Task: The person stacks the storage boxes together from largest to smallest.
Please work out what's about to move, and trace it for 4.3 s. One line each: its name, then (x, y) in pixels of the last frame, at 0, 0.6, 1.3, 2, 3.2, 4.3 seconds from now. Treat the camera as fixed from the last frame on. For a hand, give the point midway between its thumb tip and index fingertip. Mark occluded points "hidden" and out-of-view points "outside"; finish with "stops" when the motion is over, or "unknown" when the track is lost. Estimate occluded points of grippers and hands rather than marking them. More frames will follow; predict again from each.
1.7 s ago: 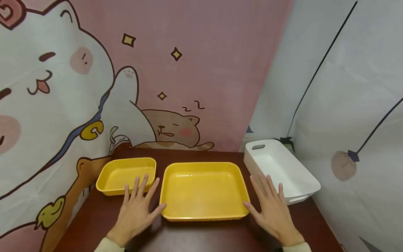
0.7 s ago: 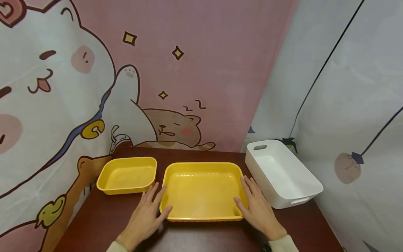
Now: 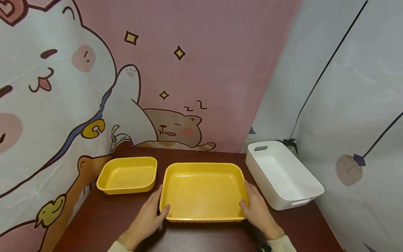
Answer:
large yellow plastic tray: (205, 192) (206, 192) (211, 194) stops
left hand: (169, 195) (169, 195) (175, 197) (175, 197) (174, 193) (180, 179)
right hand: (249, 191) (252, 193) (258, 197) (258, 197) (260, 194) (270, 189)

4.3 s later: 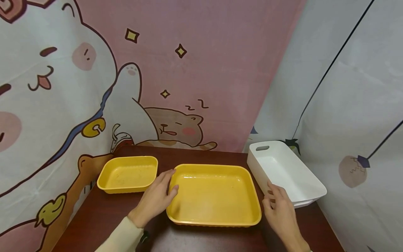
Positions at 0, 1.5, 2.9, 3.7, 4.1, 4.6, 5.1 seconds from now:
white plastic bin with handles: (286, 174) (286, 174) (283, 174) (278, 173) stops
left hand: (181, 179) (217, 163) (246, 157) (246, 152) stops
right hand: (272, 190) (304, 192) (313, 197) (312, 194) (312, 194) (306, 194) (309, 193)

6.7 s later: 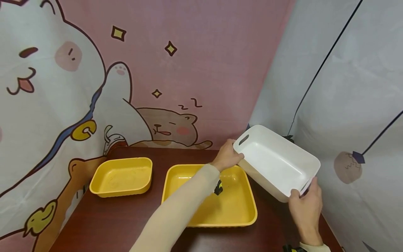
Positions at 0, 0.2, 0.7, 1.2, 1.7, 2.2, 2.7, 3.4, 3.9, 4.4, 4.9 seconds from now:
white plastic bin with handles: (276, 163) (277, 162) (274, 160) (266, 160) (259, 160) (244, 162) (235, 165) (226, 168) (220, 171) (218, 175) (215, 180)
left hand: (244, 148) (244, 147) (239, 144) (232, 143) (223, 145) (209, 149) (200, 155) (189, 160) (186, 166) (183, 173) (181, 180)
right hand: (315, 184) (316, 184) (316, 182) (311, 180) (305, 177) (291, 174) (282, 172) (271, 170) (266, 171) (263, 174) (260, 177)

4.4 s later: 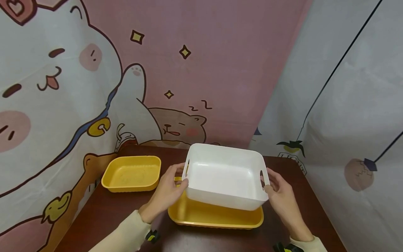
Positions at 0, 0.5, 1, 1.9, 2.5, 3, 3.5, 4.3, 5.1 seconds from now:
white plastic bin with handles: (225, 176) (223, 181) (220, 184) (216, 187) stops
left hand: (191, 172) (190, 179) (187, 183) (184, 188) (184, 190) (185, 191) (186, 191) (186, 190) (179, 189)
right hand: (270, 176) (268, 180) (263, 181) (257, 184) (257, 185) (256, 186) (256, 187) (257, 186) (252, 182)

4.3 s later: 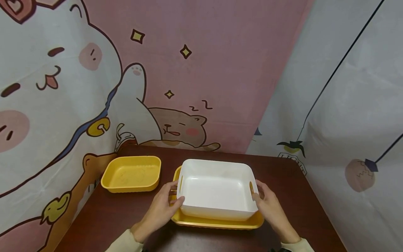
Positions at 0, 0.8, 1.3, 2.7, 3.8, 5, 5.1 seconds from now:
left hand: (186, 191) (179, 189) (169, 186) (133, 177) (114, 174) (106, 176) (105, 177)
right hand: (258, 186) (252, 182) (238, 178) (170, 178) (151, 181) (158, 177) (157, 177)

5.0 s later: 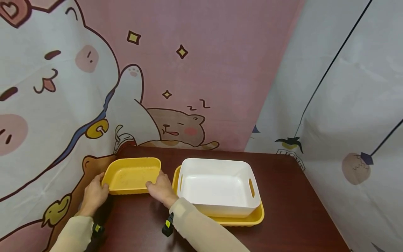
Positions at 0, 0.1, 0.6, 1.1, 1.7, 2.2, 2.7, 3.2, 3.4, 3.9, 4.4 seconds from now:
small yellow plastic tray: (132, 176) (132, 176) (132, 175) (129, 170) (130, 165) (137, 162) (147, 161) (159, 161) (164, 162) (177, 165) (190, 168)
left hand: (106, 178) (105, 178) (106, 178) (102, 174) (101, 170) (107, 166) (117, 164) (129, 164) (134, 164) (146, 165) (160, 166)
right hand: (157, 177) (157, 177) (157, 176) (155, 172) (158, 167) (167, 162) (182, 160) (194, 160) (199, 160) (213, 164) (227, 165)

